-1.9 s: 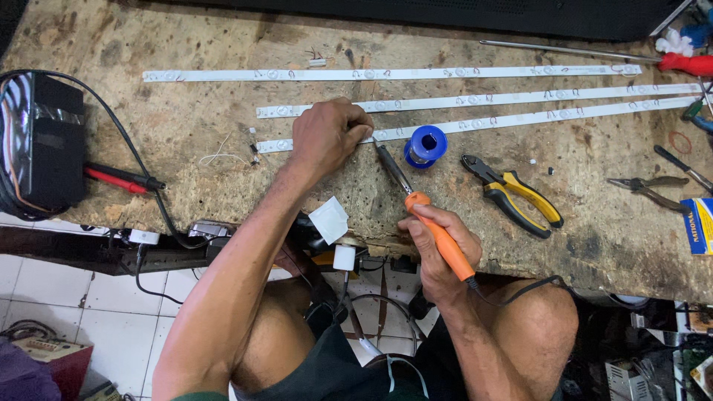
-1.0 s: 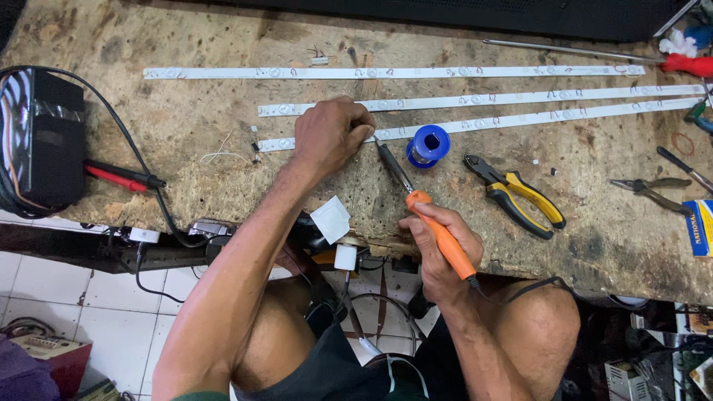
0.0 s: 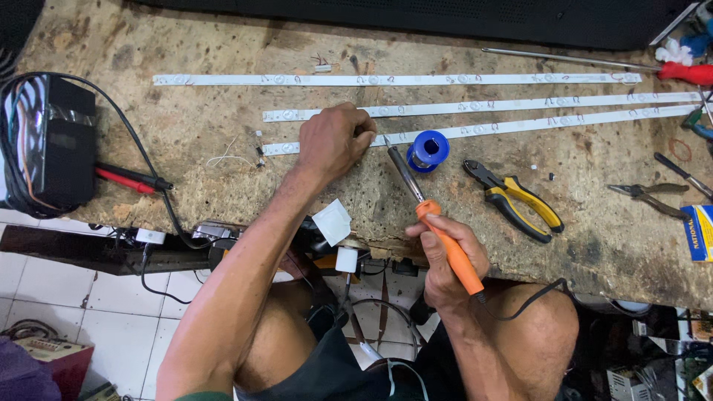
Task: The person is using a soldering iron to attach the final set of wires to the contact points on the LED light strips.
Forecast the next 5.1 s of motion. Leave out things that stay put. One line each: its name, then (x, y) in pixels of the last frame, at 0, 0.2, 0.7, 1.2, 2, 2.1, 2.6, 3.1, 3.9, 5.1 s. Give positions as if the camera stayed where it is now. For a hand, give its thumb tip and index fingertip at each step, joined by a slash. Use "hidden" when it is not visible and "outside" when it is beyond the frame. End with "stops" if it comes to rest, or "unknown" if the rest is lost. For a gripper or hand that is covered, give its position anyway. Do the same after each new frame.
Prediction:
orange-handled soldering iron: (430, 214) (433, 215) (439, 217) (445, 220) (451, 223) (451, 223) (450, 222) (449, 224) (453, 226) (477, 248)
left hand: (369, 136)/(370, 134) (367, 135)/(370, 132) (329, 137)/(337, 135) (344, 156)/(344, 159) (349, 159)/(345, 158) (351, 161)/(347, 160) (344, 147)/(351, 143) (343, 163)/(344, 164) (359, 157)/(365, 147) (385, 170)/(393, 163)
right hand: (428, 231)/(431, 218) (430, 233)/(432, 218) (439, 237)/(442, 222) (445, 241)/(449, 226) (453, 243)/(456, 227) (454, 244)/(457, 228) (453, 245)/(456, 229) (451, 245)/(455, 228) (458, 249)/(462, 232) (484, 277)/(485, 258)

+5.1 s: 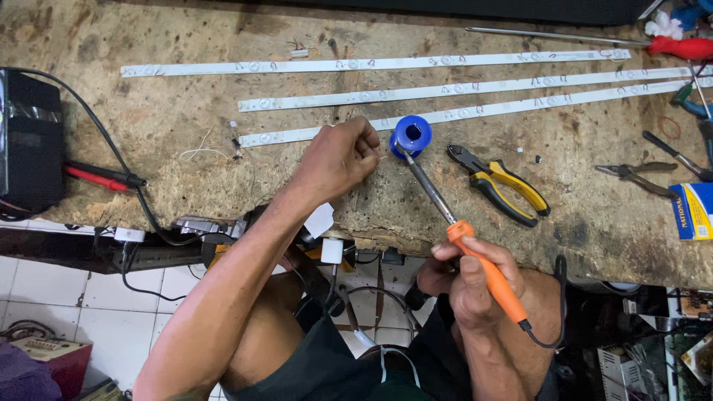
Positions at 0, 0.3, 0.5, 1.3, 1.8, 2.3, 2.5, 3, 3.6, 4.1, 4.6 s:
orange-handled soldering iron: (461, 234) (452, 230) (448, 228) (444, 228) (456, 231) (454, 230) (454, 230) (455, 231) outside hidden hidden
left hand: (368, 157)/(375, 149) (371, 155)/(377, 138) (373, 156)/(377, 138) (374, 153)/(379, 135) (375, 155)/(382, 135) (376, 154)/(387, 147) (374, 153)/(375, 152) (371, 143)/(366, 139) stops
right hand: (468, 263)/(469, 244) (461, 256)/(459, 239) (454, 251)/(455, 236) (449, 250)/(451, 235) (466, 258)/(462, 241) (464, 256)/(461, 239) (462, 256)/(461, 238) (463, 256)/(462, 238) outside unknown

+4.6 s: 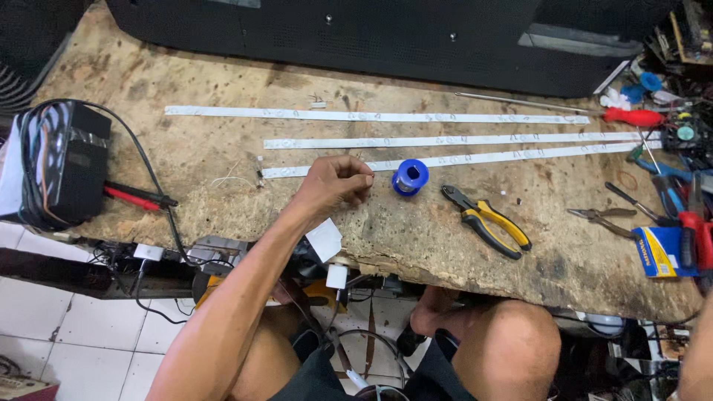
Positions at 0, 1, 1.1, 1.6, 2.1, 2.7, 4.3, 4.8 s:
yellow and black cutting pliers: (481, 217) (506, 214) (494, 220) (440, 238) (430, 213) (427, 216) (523, 225) (523, 225)
white LED strip: (455, 139) (455, 139) (455, 139) (455, 139) (455, 139) (455, 139) (457, 147) (457, 154)
short thin wire: hidden hidden hidden (407, 199) (397, 181) (398, 185) hidden hidden
left hand: (375, 182)/(372, 176) (376, 181)/(372, 175) (379, 182)/(375, 175) (403, 191)/(403, 186) (397, 184)/(393, 176) (400, 188)/(396, 178) (347, 159)/(350, 155) (368, 170)/(374, 162)

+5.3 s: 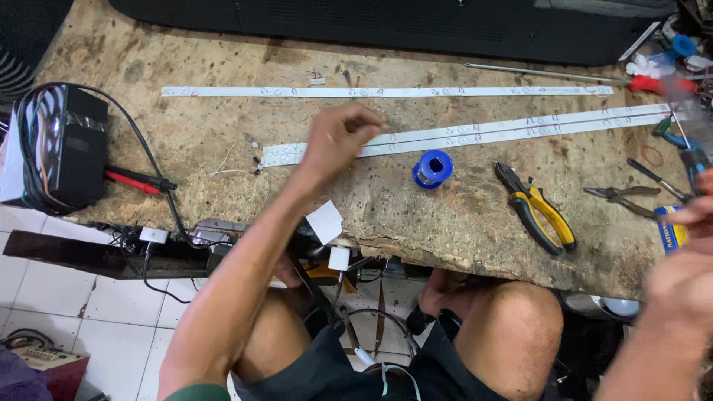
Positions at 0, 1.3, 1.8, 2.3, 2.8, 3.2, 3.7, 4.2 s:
orange-handled soldering iron: (702, 173) (427, 181) (415, 180) (412, 179) (411, 178) (410, 178) (410, 179) (423, 180)
left hand: (378, 131)/(384, 128) (354, 126)/(358, 130) (357, 127)/(359, 130) (363, 126)/(358, 131) stops
right hand: outside/(707, 198) (435, 195)/(442, 181) (425, 193)/(428, 181) (423, 193)/(425, 185) (420, 191)/(423, 184) (420, 191)/(422, 184) (420, 191)/(423, 185) (437, 195)/(440, 186)

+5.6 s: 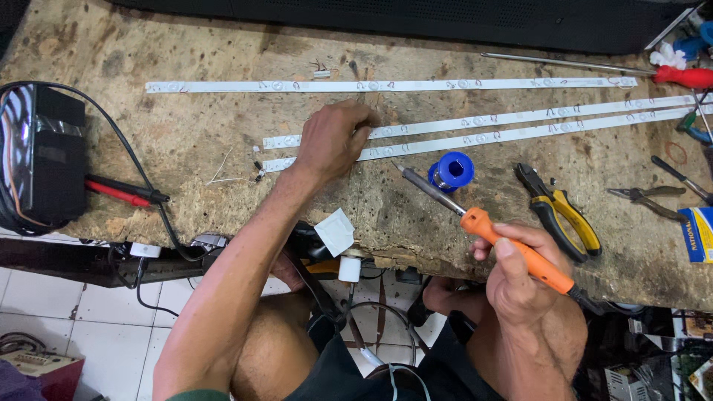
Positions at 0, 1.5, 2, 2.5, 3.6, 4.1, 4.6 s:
orange-handled soldering iron: (478, 223) (405, 116) (395, 110) (401, 111) (432, 193) stops
right hand: (500, 246)/(499, 231) (388, 164)/(385, 132) (388, 168)/(377, 128) (379, 163)/(378, 130) (441, 207)/(436, 196) stops

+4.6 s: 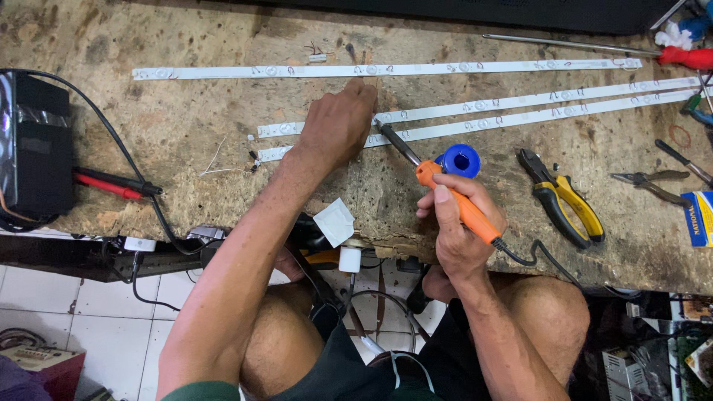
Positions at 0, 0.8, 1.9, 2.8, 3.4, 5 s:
orange-handled soldering iron: (431, 175) (420, 181) (420, 179) (604, 222) (603, 247) hidden
white LED strip: (482, 105) (482, 105) (482, 105) (482, 105) (490, 105) (497, 101)
left hand: (365, 113)/(366, 114) (364, 112)/(367, 110) (366, 112)/(368, 112) (358, 110)/(363, 118) (367, 125)/(367, 116) (340, 138)/(347, 128)
right hand: (442, 189)/(437, 180) (421, 194)/(419, 186) (425, 193)/(419, 186) (628, 264)/(626, 240) (629, 286)/(620, 268) unknown

